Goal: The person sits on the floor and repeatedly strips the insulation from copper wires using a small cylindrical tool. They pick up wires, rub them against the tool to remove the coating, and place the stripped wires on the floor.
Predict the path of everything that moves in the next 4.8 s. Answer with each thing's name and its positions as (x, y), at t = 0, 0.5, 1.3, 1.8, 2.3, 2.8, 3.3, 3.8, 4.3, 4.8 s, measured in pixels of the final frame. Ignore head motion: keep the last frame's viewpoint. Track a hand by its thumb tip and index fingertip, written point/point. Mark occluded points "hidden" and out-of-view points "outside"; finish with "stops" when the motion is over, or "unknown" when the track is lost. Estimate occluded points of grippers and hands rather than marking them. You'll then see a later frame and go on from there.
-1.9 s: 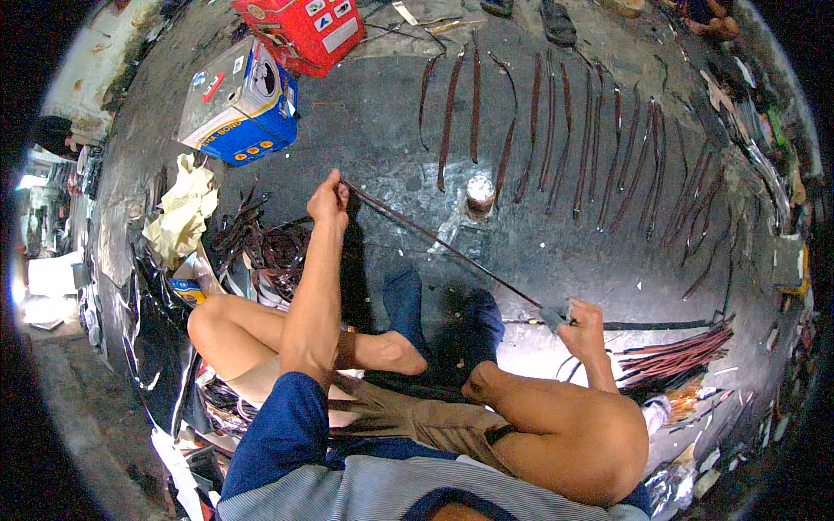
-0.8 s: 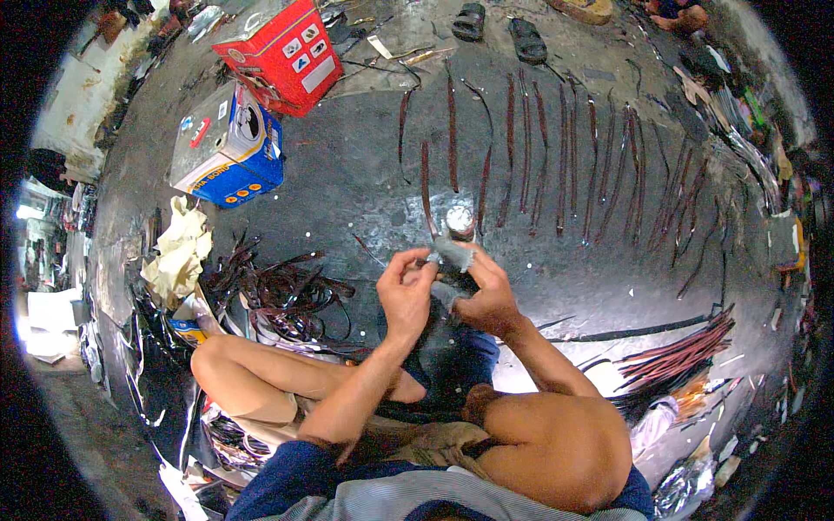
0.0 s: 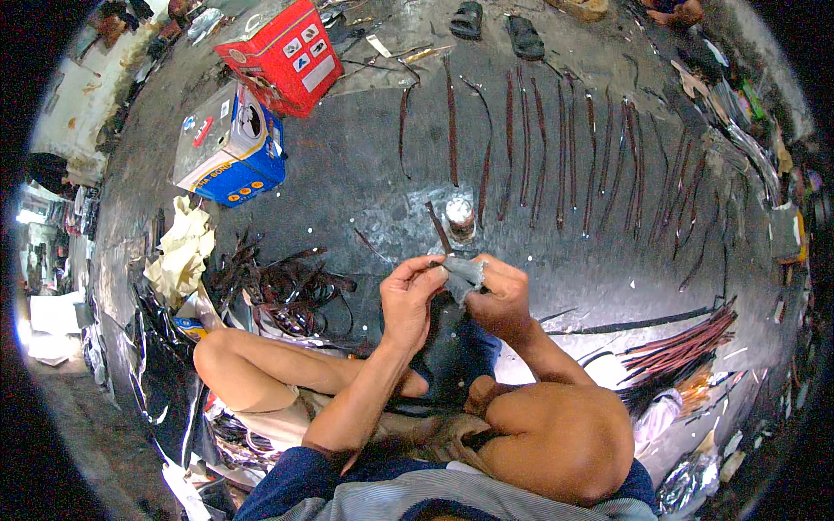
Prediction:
small gray cloth: (461, 275) (501, 281) (541, 331) (472, 245) (465, 275) (486, 269) (539, 326) (565, 344) (500, 268) (439, 274)
thin dark brown strip: (439, 231) (419, 232) (375, 234) (375, 234) (375, 234) (375, 234) (375, 234) (375, 234) hidden hidden
thin dark brown strip: (401, 128) (401, 128) (403, 126) (413, 169) (431, 242) (452, 250) (432, 247) (453, 278) hidden hidden
thin dark brown strip: (452, 125) (452, 125) (452, 125) (452, 125) (452, 125) (452, 125) (452, 125) (452, 125) (438, 123) (422, 233)
left hand: (441, 271)/(438, 259) (340, 179)/(344, 180) (409, 179)/(412, 175) (433, 235)/(428, 227) (446, 266)/(441, 261) (426, 225)/(427, 221) (339, 176)/(342, 180) (428, 193)/(426, 171) (419, 177)/(418, 173) (419, 267)/(413, 260)
right hand: (466, 291)/(460, 272) (498, 294)/(489, 272) (540, 335)/(547, 329) (463, 277)/(471, 242) (465, 297)/(459, 272) (487, 291)/(488, 282) (536, 333)/(538, 322) (565, 349)/(566, 343) (491, 279)/(495, 261) (443, 298)/(433, 268)

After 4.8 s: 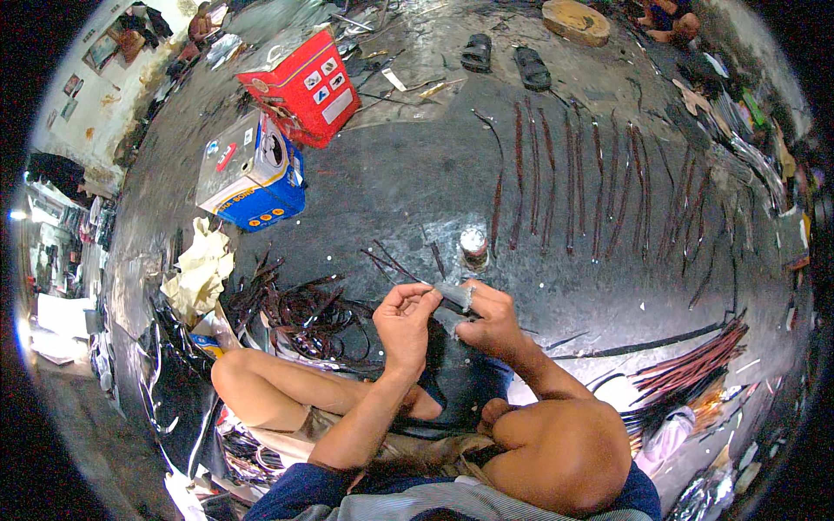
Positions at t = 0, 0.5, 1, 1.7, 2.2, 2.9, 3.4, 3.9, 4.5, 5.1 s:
small gray cloth: (453, 300) (477, 292) (517, 316) (592, 377) (556, 338) (537, 281) (518, 305) (532, 298) (551, 344) (583, 365)
thin dark brown strip: (438, 260) (446, 262) (440, 265) (472, 300) hidden hidden hidden hidden hidden hidden
thin dark brown strip: (519, 172) (519, 172) (519, 172) (519, 172) (519, 172) (525, 206) (526, 258) (533, 258) (459, 276) (471, 301)
left hand: (435, 293)/(429, 287) (449, 285)/(449, 278) (370, 214)/(373, 212) (389, 243)/(383, 246) (518, 248)/(504, 243) (512, 276)/(513, 272) (503, 302)/(499, 289) (508, 286)/(506, 276) (372, 204)/(375, 205) (449, 279)/(445, 274)
right hand: (457, 323)/(448, 294) (478, 311)/(473, 297) (514, 325)/(507, 306) (591, 378)/(588, 375) (559, 341)/(559, 334) (533, 308)/(535, 270) (512, 322)/(513, 297) (525, 319)/(528, 301) (549, 346)/(549, 333) (583, 370)/(585, 365)

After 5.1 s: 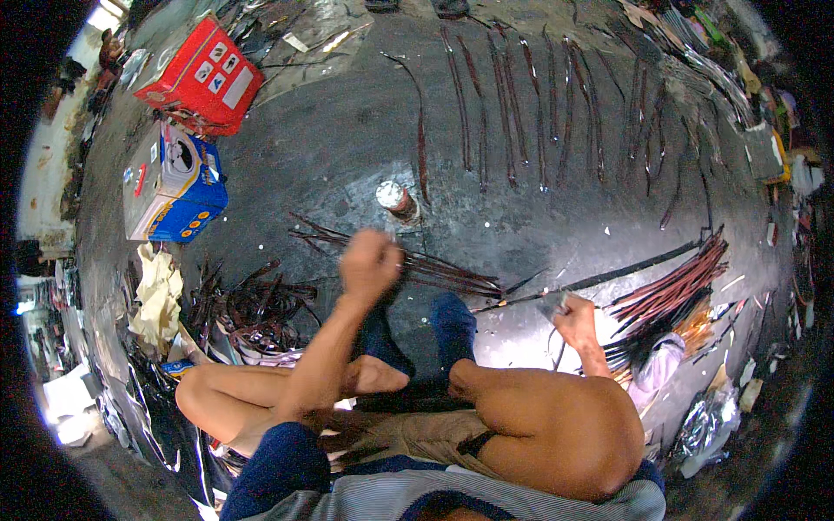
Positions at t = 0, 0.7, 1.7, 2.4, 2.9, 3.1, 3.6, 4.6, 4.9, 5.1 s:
small gray cloth: (551, 305) (522, 239) (469, 256) (463, 253) (488, 276) (512, 302) (552, 298) (502, 247) (477, 253) (471, 244)
thin dark brown strip: (482, 112) (492, 120) (473, 220) (464, 219) (391, 230) (389, 248) (444, 268) hidden hidden hidden
thin dark brown strip: (461, 100) (461, 100) (461, 100) (461, 100) (461, 100) (461, 100) (461, 100) (499, 211) (490, 220) (487, 216)
left hand: (382, 240)/(376, 236) (497, 211)/(489, 207) (447, 251)/(442, 245) (439, 241)/(436, 232) (306, 189)/(308, 186) (278, 192)/(281, 195) (425, 246)/(422, 240) (488, 237)/(481, 234) (460, 242)/(454, 236) (449, 237)/(447, 227)
right hand: (552, 310)/(553, 304) (526, 262)/(523, 232) (463, 287)/(462, 255) (460, 274)/(465, 251) (478, 287)/(477, 273) (515, 305)/(512, 298) (549, 306)/(549, 295) (487, 270)/(495, 241) (474, 278)/(474, 255) (473, 262)/(469, 242)

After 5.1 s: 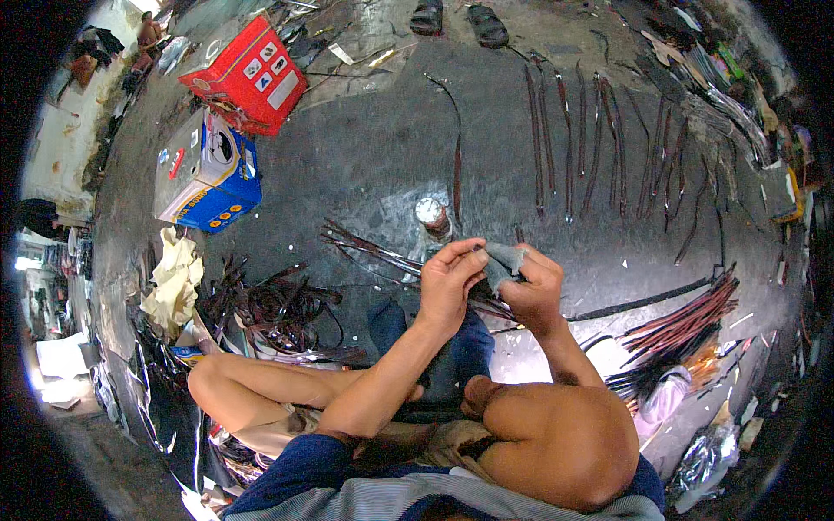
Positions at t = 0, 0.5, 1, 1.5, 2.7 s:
small gray cloth: (502, 262) (493, 267) (540, 324) (562, 316) (516, 264)
thin dark brown strip: (519, 237) (457, 248) (418, 264) (455, 279) hidden
curved dark brown strip: (457, 146) (457, 146) (457, 146) (457, 146) (482, 221)
left hand: (482, 254)/(480, 245) (425, 222)/(424, 220) (309, 194)/(312, 202) (434, 276)/(430, 273) (500, 256)/(495, 252)
right hand: (501, 279)/(500, 260) (489, 283)/(482, 261) (539, 332)/(538, 321) (565, 324)/(563, 318) (509, 283)/(510, 254)

